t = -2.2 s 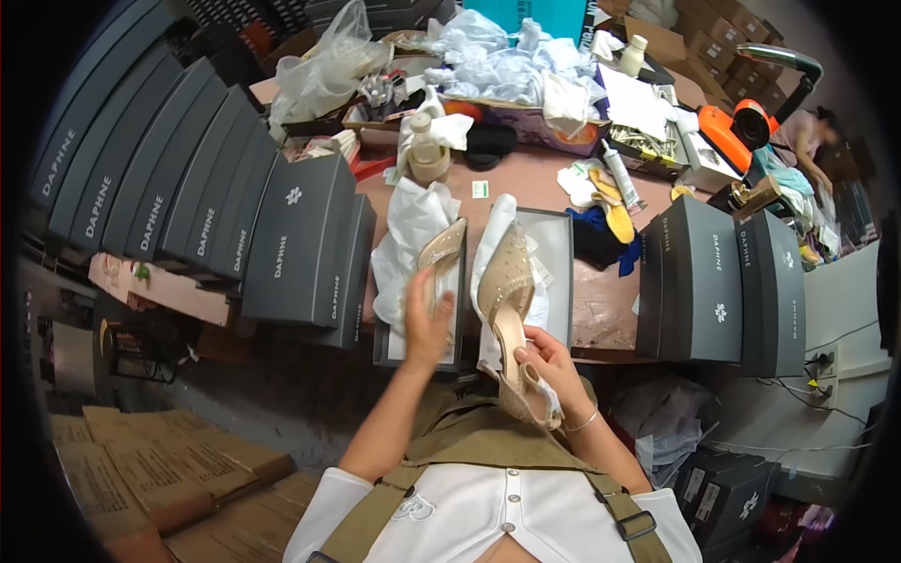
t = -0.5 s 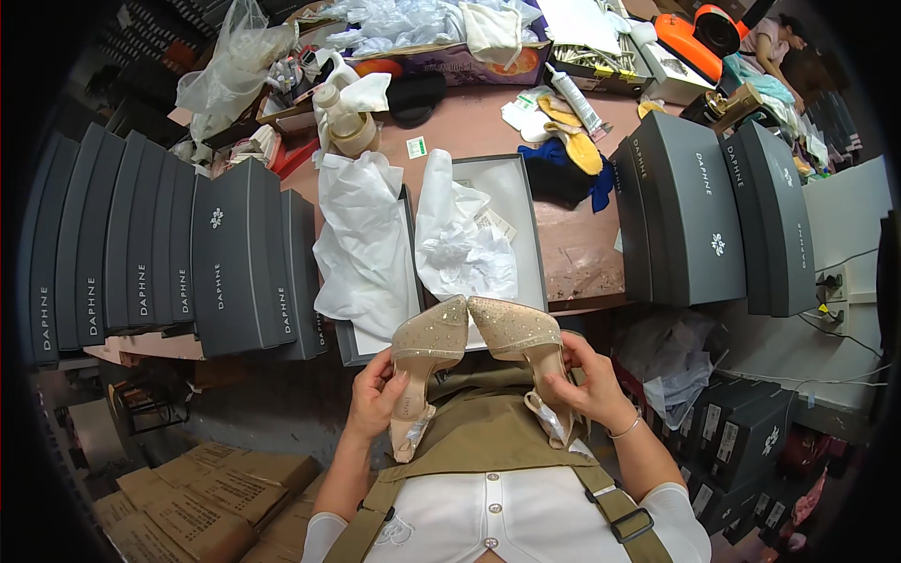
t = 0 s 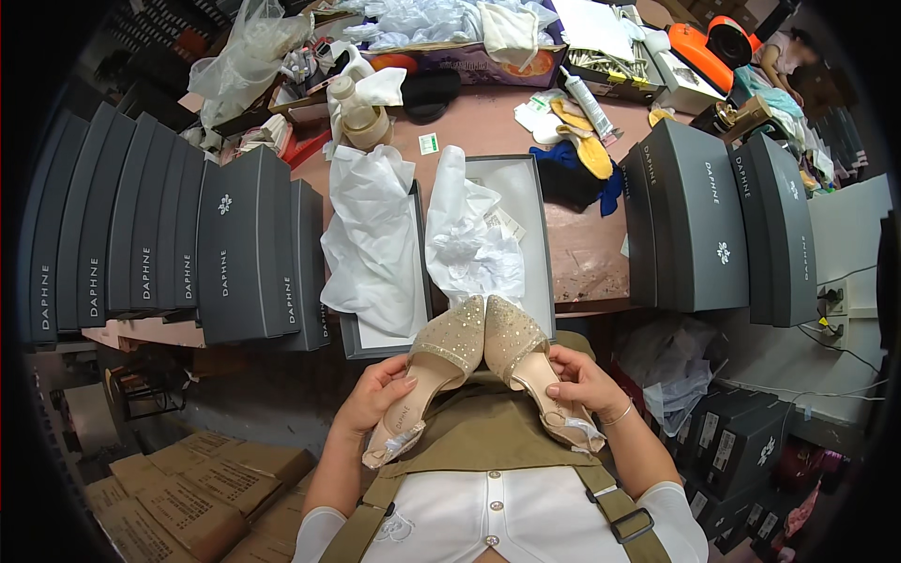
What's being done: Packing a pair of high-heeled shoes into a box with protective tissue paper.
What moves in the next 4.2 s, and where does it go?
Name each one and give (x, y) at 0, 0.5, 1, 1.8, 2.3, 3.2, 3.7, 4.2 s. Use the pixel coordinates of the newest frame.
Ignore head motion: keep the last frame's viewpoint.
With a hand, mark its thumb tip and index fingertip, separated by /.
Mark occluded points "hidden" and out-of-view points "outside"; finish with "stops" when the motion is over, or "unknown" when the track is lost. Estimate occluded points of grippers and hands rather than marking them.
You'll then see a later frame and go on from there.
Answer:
gold glitter high-heeled shoe: (427, 377) (429, 351) (430, 319) (422, 304) (403, 280) (388, 287) (378, 235) (378, 235)
gold glitter high-heeled shoe: (535, 372) (522, 344) (496, 315) (479, 341) (444, 344) (453, 325) (444, 267) (426, 307)
black sponge pad: (569, 183) (569, 183) (569, 183) (569, 183) (569, 183) (569, 183) (564, 180) (446, 289)
left hand: (414, 379)/(425, 358) (417, 368)/(429, 344) (423, 355)/(400, 312) (402, 351)/(409, 309) (396, 309)/(408, 289) (392, 268)/(389, 271) (448, 281)/(458, 267) (440, 308)/(436, 279)
right hand: (547, 390)/(532, 358) (535, 359)/(523, 338) (515, 344)/(526, 302) (513, 336)/(495, 307) (481, 302)/(464, 313) (483, 287)/(468, 305) (565, 196)/(562, 170) (483, 311)/(464, 284)

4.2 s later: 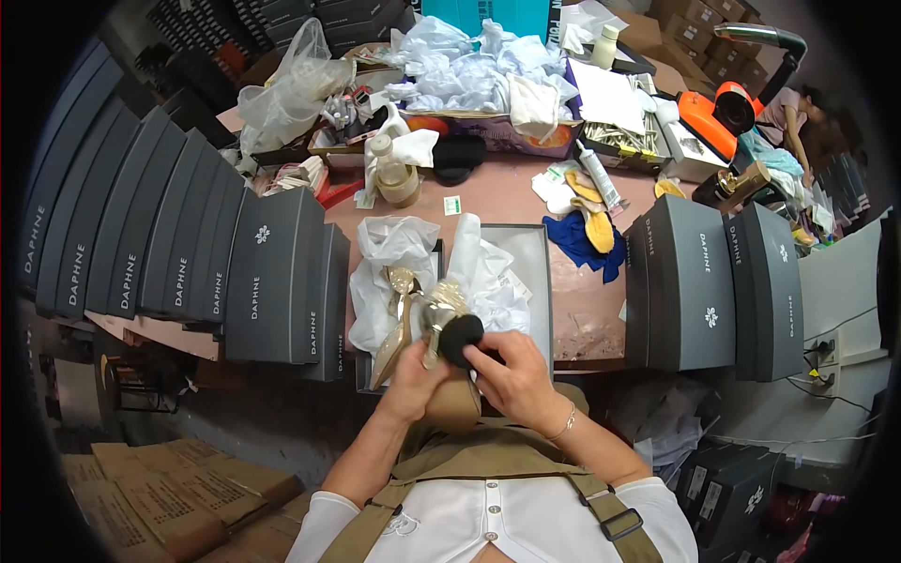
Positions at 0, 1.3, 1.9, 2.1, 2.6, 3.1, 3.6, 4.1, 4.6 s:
gold glitter high-heeled shoe: (448, 352) (484, 349) stops
black sponge pad: (460, 339) (599, 290) (599, 290) (599, 290) (599, 290) hidden hidden hidden hidden
white tissue sheet: (500, 296) (496, 318) (433, 345) (452, 361) (460, 355) (441, 316) (434, 350) (442, 359) (492, 371)
translucent white wrapping sheet: hidden hidden hidden hidden (539, 410) (587, 243) (597, 273) stops
left hand: (453, 355)/(451, 330) (470, 287)/(473, 276) (373, 288)/(363, 280) (376, 286)/(360, 276) (419, 344)/(415, 324) (366, 328)/(361, 309) (355, 325)/(346, 305) (337, 308)/(338, 300) (384, 354)/(358, 316)
right hand: (490, 361)/(477, 336) (556, 312)/(555, 300) (538, 371)/(539, 343) (577, 384)/(582, 354) (505, 329)/(502, 327) (623, 218)/(626, 218) (497, 337)/(502, 322) (562, 361)/(569, 350) (611, 335)/(615, 345)

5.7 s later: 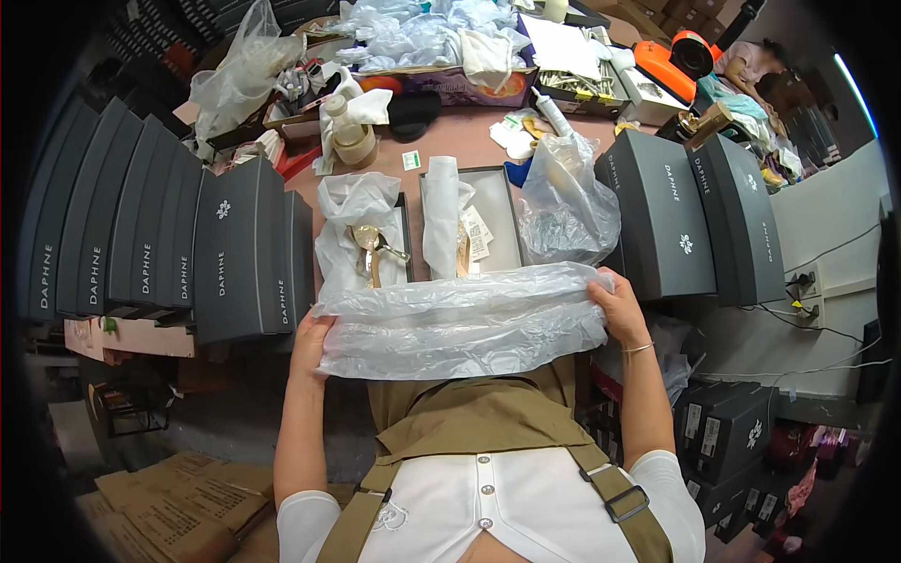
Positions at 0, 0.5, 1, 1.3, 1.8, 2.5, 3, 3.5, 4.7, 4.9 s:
gold glitter high-heeled shoe: (370, 253) (370, 253) (370, 253) (370, 253) (370, 253) (368, 278) (390, 340) (429, 365) (453, 424) (450, 424)
white tissue sheet: (462, 324) (462, 325) (464, 335) (463, 327) (435, 336) (489, 273) (459, 201) (476, 268) (418, 336) (419, 326)
left hand: (334, 309)/(338, 299) (339, 324)/(339, 308) (327, 324)/(344, 329) (343, 332)/(347, 324) (300, 332)/(323, 304) (376, 282)/(364, 272) (396, 364)/(392, 349) (389, 340)/(389, 304) (408, 346)/(412, 319) (405, 345)/(399, 317)
right hand: (584, 288)/(583, 277) (590, 282)/(587, 272) (596, 283)/(598, 290) (600, 297)/(595, 300) (546, 341)/(546, 330) (522, 308)/(519, 299) (489, 246)/(472, 231) (479, 290)/(473, 288) (499, 359)/(481, 339) (502, 345)/(490, 331)

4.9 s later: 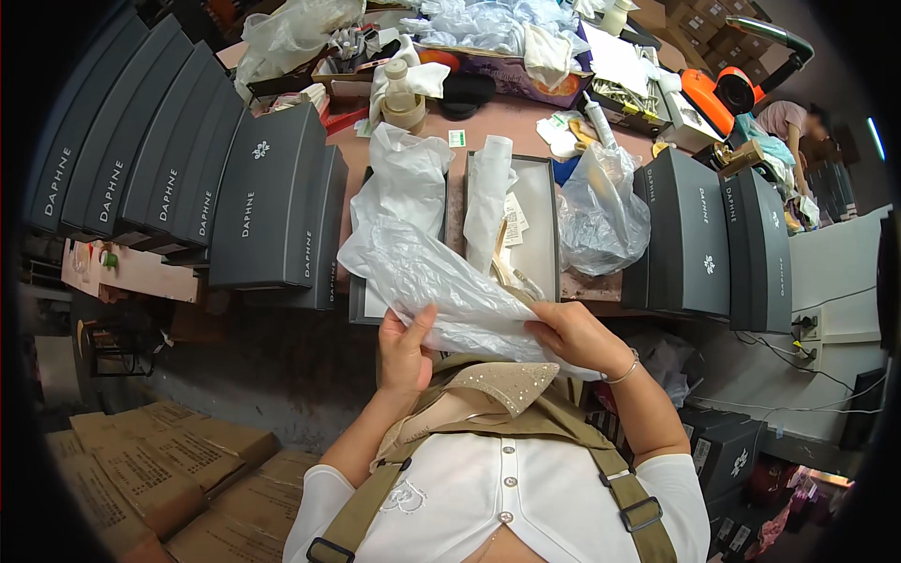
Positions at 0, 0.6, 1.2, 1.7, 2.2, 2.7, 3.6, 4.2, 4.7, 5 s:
gold glitter high-heeled shoe: (467, 403) (448, 388) (427, 373) (442, 381) (435, 360) (442, 356) (431, 311) (458, 334) stops
white tissue sheet: (450, 298) (446, 304) (439, 311) (456, 290) (478, 319) (511, 300) (466, 268) (455, 294) (441, 295) (440, 282)
left hand: (435, 315)/(428, 287) (443, 348)/(449, 330) (429, 352)/(437, 320) (446, 365)/(453, 321) (440, 337)/(442, 301) (448, 317)/(451, 272) (415, 287)/(406, 242) (451, 307)/(432, 262) (443, 312)/(429, 269) (446, 306)/(436, 262)
right hand: (531, 330)/(521, 314) (532, 364)/(527, 349) (545, 358)/(544, 339) (468, 312)/(455, 305) (517, 319)/(507, 304) (488, 350)/(490, 344) (491, 257)/(502, 260) (464, 368)/(452, 339) (471, 340)/(456, 320) (454, 297)/(452, 248)

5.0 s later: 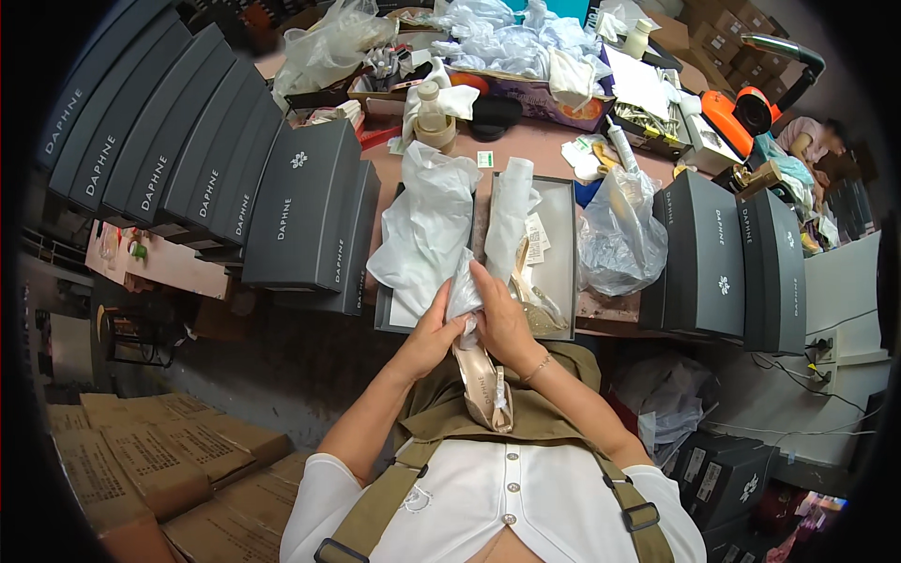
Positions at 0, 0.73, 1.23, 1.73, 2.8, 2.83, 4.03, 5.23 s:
gold glitter high-heeled shoe: (476, 345) (491, 347) (492, 338) (460, 338) (442, 243) stops
white tissue sheet: (463, 293) (486, 293) (499, 285) (474, 284) (426, 202) stops
translucent white wrapping sheet: (621, 235) (621, 235) (621, 235) (621, 235) (616, 222) (625, 226) (515, 315) (498, 328)
left hand: (469, 319)/(461, 278) (476, 326)/(462, 282) (498, 310)/(493, 275) (470, 311)/(472, 266) (530, 277)/(550, 224) (535, 277)/(563, 223) (419, 290)/(414, 271) (400, 324)/(399, 308)
right hand: (477, 311)/(476, 264) (515, 327)/(506, 276) (514, 322)/(526, 268) (502, 308)/(510, 255) (619, 247)/(620, 240) (617, 246)/(616, 237) (608, 276)/(607, 273) (601, 303)/(600, 294)

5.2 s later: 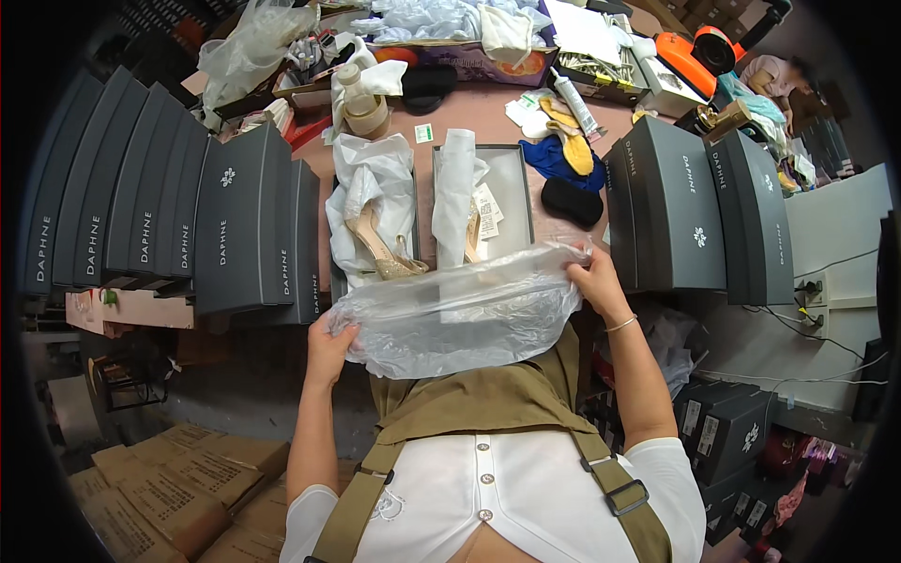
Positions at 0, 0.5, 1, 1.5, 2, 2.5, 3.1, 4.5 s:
gold glitter high-heeled shoe: (473, 245) (473, 245) (473, 245) (473, 245) (473, 245) (473, 245) (488, 273) (479, 421)
translucent white wrapping sheet: (458, 310) (463, 308) (468, 314) (444, 311) (456, 289) (550, 260) (575, 198) (513, 233)
left hand: (358, 322)/(355, 305) (350, 299)/(355, 298) (341, 283)/(354, 291) (325, 293)/(343, 276) (321, 279)/(346, 243) (418, 286)/(429, 256) (474, 254)/(470, 248) (457, 322)/(472, 301)
right hand: (567, 266)/(564, 257) (580, 267)/(586, 249) (601, 294)/(600, 291) (479, 302)/(469, 280) (602, 322)/(603, 288) (570, 285)/(570, 278) (600, 254)/(595, 218) (517, 363)/(494, 314)

